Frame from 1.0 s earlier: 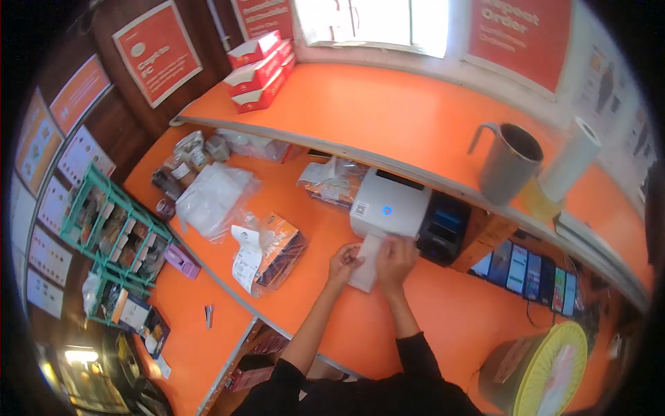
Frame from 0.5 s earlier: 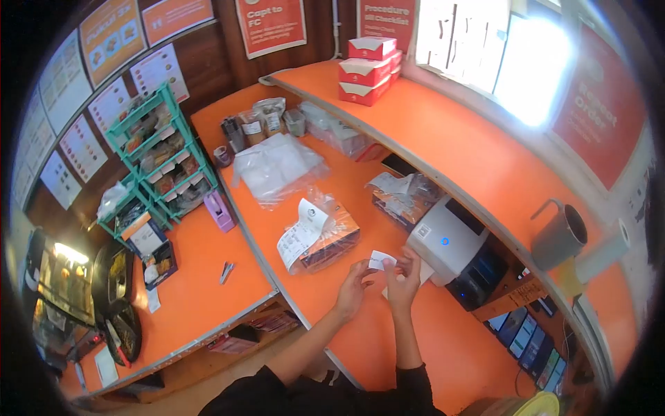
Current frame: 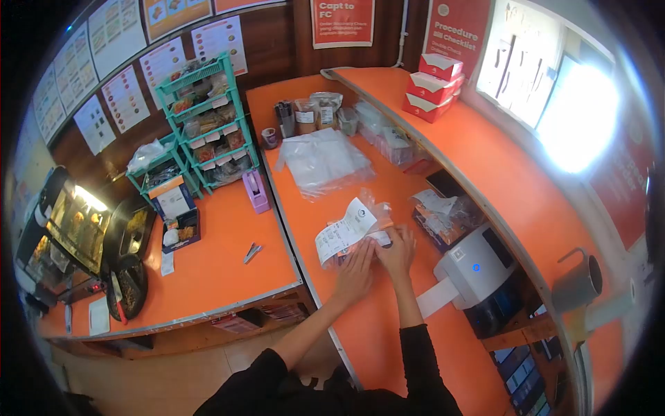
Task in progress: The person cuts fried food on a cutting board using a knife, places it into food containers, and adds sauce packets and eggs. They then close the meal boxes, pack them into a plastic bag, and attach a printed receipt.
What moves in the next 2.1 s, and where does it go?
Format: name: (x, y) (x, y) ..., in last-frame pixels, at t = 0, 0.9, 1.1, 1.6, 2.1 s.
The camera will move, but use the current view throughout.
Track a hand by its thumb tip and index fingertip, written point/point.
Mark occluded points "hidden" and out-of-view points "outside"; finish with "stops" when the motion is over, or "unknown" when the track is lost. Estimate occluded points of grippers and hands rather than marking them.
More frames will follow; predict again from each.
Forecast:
left hand: (369, 272)/(372, 243) (162, 392)/(178, 382) (111, 362)/(115, 359) unknown
right hand: (375, 237)/(388, 230) (160, 270)/(162, 273) (139, 281)/(141, 284) (98, 255)/(99, 258) (65, 271)/(65, 270)

